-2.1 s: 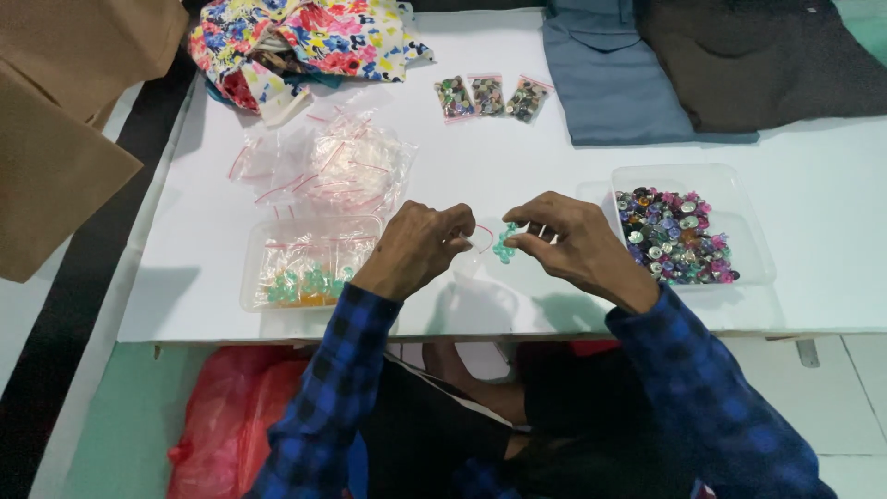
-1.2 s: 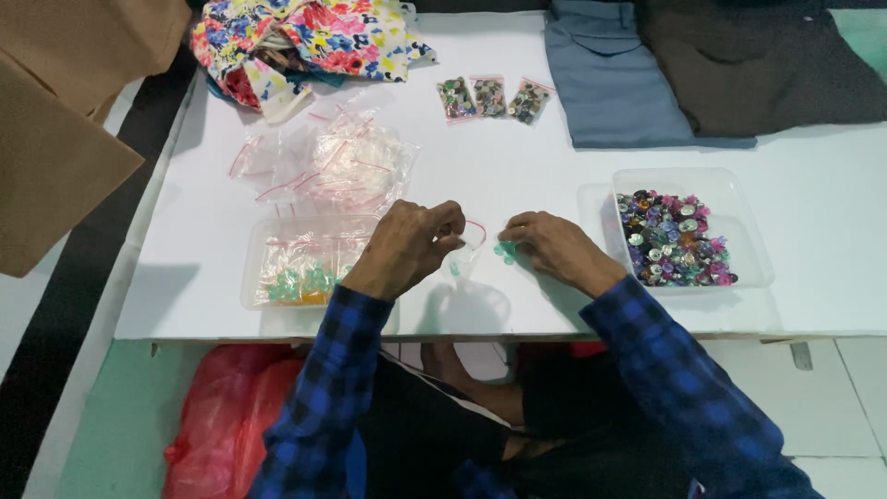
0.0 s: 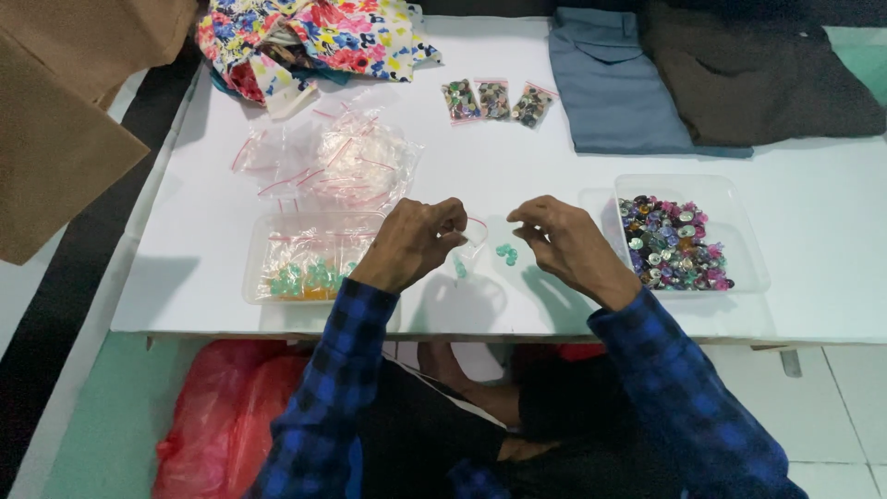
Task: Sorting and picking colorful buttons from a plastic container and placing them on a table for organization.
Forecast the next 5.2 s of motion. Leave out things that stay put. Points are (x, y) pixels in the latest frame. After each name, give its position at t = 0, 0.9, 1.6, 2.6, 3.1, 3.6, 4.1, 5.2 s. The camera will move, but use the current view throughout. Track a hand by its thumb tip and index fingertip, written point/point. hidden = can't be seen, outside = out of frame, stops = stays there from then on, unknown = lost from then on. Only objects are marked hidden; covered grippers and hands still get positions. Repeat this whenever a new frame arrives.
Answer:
small clear zip bag with red seal: (467, 249) (471, 252) (471, 256) (466, 252) (475, 250) (480, 266) (466, 266) (277, 278)
bunch of teal buttons: (506, 254) (506, 254) (484, 243) (491, 227) (475, 272) (481, 282) (472, 280) (298, 288)
left hand: (461, 241)/(459, 228) (463, 244)/(461, 232) (472, 246)/(470, 234) (460, 241)/(457, 229) (470, 240)/(465, 233) (494, 253)/(477, 245) (482, 242)/(477, 242) (309, 248)/(304, 237)
right hand: (518, 233)/(511, 220) (527, 256)/(526, 251) (487, 237)/(480, 228) (494, 230)/(484, 219) (473, 258)/(497, 199) (500, 255)/(492, 218) (497, 253)/(487, 226) (326, 278)/(316, 264)

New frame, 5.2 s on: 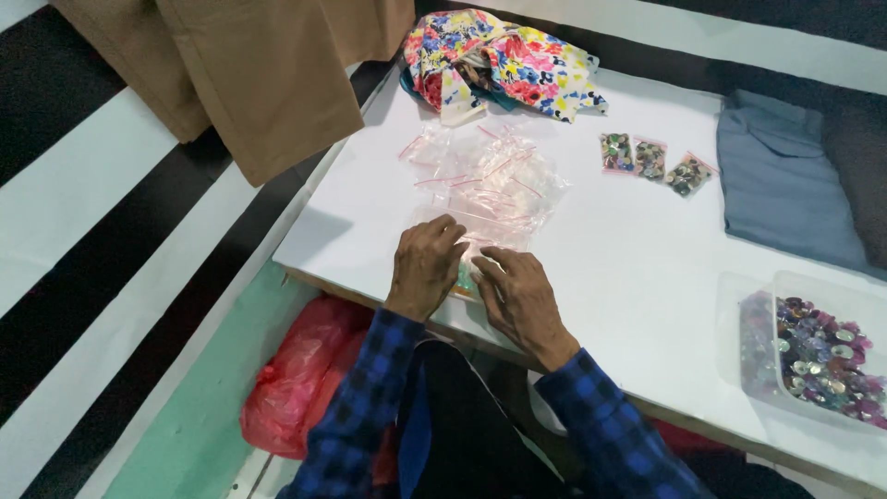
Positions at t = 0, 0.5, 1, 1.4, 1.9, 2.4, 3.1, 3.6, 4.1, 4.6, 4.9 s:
left hand: (468, 245)/(466, 235) (461, 269)/(457, 255) (465, 271)/(458, 272) (464, 276)/(456, 258) (465, 278)/(455, 268) (457, 271)/(462, 256) (463, 286)/(477, 247) (729, 336)/(747, 330) (808, 350)/(825, 344) (790, 365)/(817, 368) (784, 363)/(809, 371)
right hand: (478, 276)/(473, 262) (471, 272)/(464, 256) (472, 279)/(464, 267) (474, 282)/(464, 268) (475, 283)/(465, 267) (477, 273)/(468, 259) (500, 270)/(497, 260) (782, 311)/(770, 297) (826, 377)/(814, 351) (861, 389)/(847, 364) (862, 369)/(851, 354)

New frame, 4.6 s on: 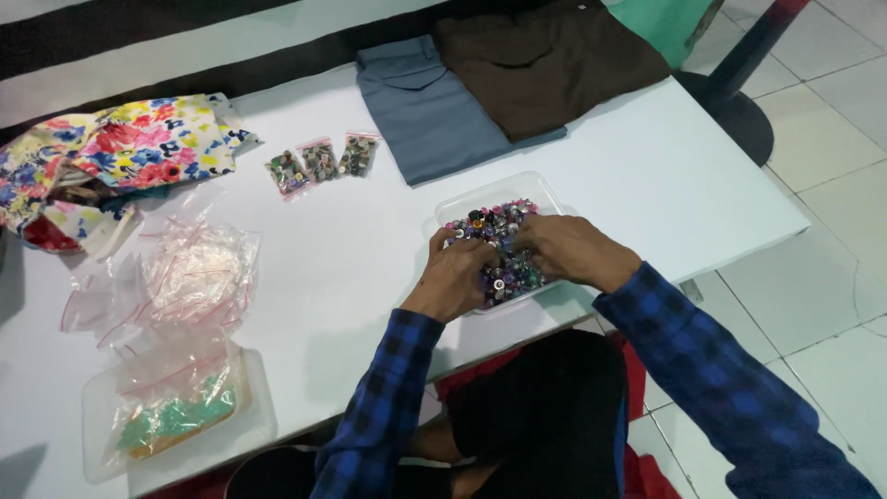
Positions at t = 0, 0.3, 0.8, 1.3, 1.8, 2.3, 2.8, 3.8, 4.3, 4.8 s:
left hand: (477, 279)/(492, 270) (474, 280)/(494, 273) (540, 271)/(539, 267) (504, 248)/(499, 247) (490, 250)/(495, 247) (494, 247)/(499, 243) (498, 254)/(498, 245) (496, 254)/(495, 246) (503, 259)/(502, 244) (499, 249)/(502, 240)
right hand: (531, 260)/(518, 245) (527, 242)/(518, 234) (532, 235)/(525, 223) (530, 239)/(519, 234) (529, 250)/(524, 239) (518, 230)/(512, 227) (516, 242)/(507, 228) (520, 254)/(521, 251) (508, 244)/(495, 242) (507, 247)/(495, 238)

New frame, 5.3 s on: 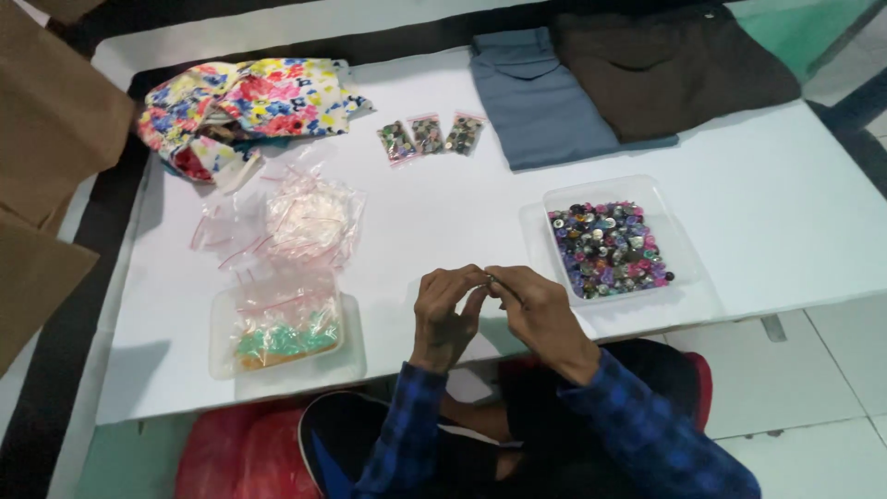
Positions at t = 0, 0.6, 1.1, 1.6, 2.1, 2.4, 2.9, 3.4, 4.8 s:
bunch of teal buttons: (489, 280) (442, 286) (446, 287) (446, 287) (448, 285) (448, 285) (448, 288) (466, 290) (466, 290)
left hand: (486, 287)/(489, 282) (441, 295)/(440, 284) (442, 297)/(438, 278) (449, 298)/(443, 276) (444, 296)/(444, 277) (442, 296)/(442, 276) (444, 295)/(445, 279) (494, 276)/(491, 262) (585, 262)/(598, 251)
right hand: (496, 280)/(483, 269) (446, 290)/(443, 276) (457, 295)/(453, 268) (455, 295)/(447, 275) (456, 296)/(450, 271) (457, 297)/(450, 273) (457, 295)/(449, 274) (533, 295)/(531, 272) (651, 255)/(647, 245)

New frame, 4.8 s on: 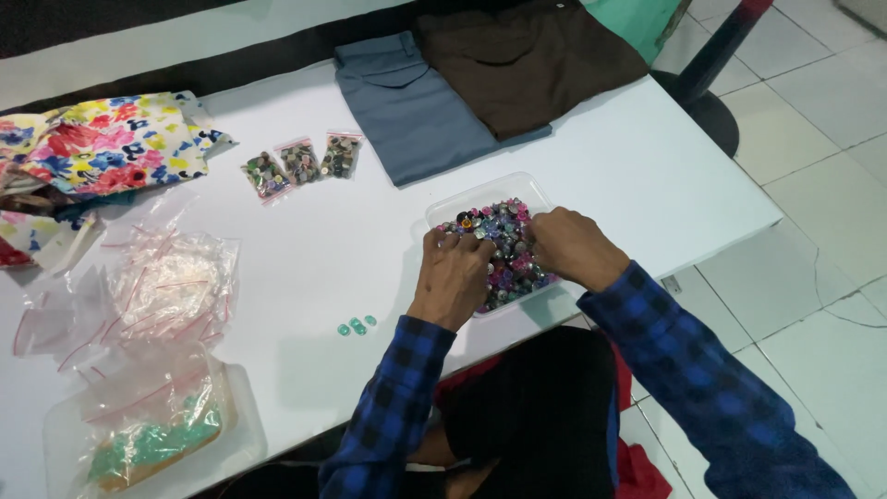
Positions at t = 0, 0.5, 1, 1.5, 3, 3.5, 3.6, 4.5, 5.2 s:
left hand: (479, 267)/(490, 254) (485, 260)/(490, 235) (480, 253)/(489, 236) (473, 251)/(480, 236) (487, 255)/(488, 240) stops
right hand: (541, 247)/(537, 237) (516, 240)/(510, 235) (512, 229)/(502, 218) (494, 226)/(492, 214) (495, 254)/(492, 256) (527, 245)/(525, 239) (519, 236)/(513, 235) (498, 232)/(493, 242) (530, 239)/(503, 236)

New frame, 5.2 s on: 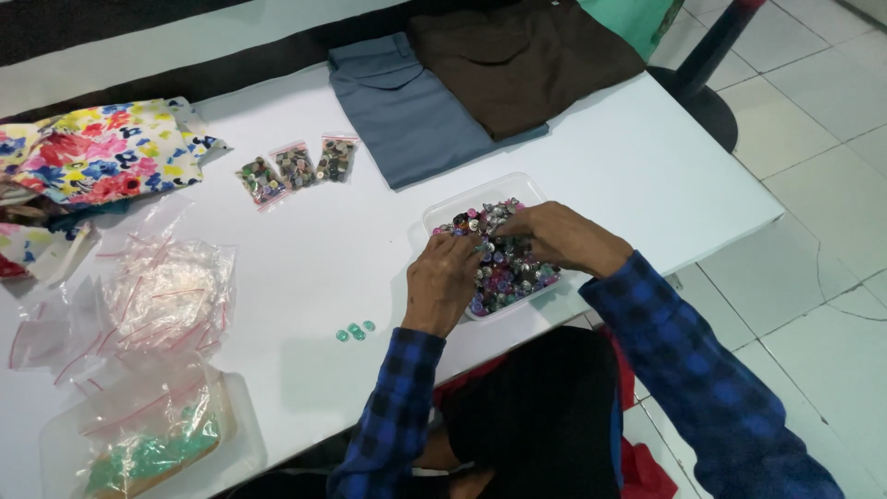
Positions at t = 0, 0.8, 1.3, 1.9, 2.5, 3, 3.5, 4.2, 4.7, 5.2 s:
few teal buttons: hidden hidden hidden (456, 252) (366, 344) stops
left hand: (481, 253)/(483, 241) (479, 254)/(481, 242) (478, 251)/(480, 241) (447, 267)/(445, 257) (345, 361)/(340, 356) (346, 365)/(332, 339) (345, 364)/(332, 341) (343, 361)/(331, 334) (351, 365)/(334, 334) (351, 348)/(344, 331)
right hand: (527, 240)/(500, 237) (516, 243)/(515, 240) (516, 231)/(509, 225) (473, 219)/(472, 211) (356, 363)/(354, 354) (361, 358)/(351, 321) (358, 357)/(346, 327) (354, 355)/(344, 325) (356, 356)/(349, 324) (375, 353)/(371, 328)

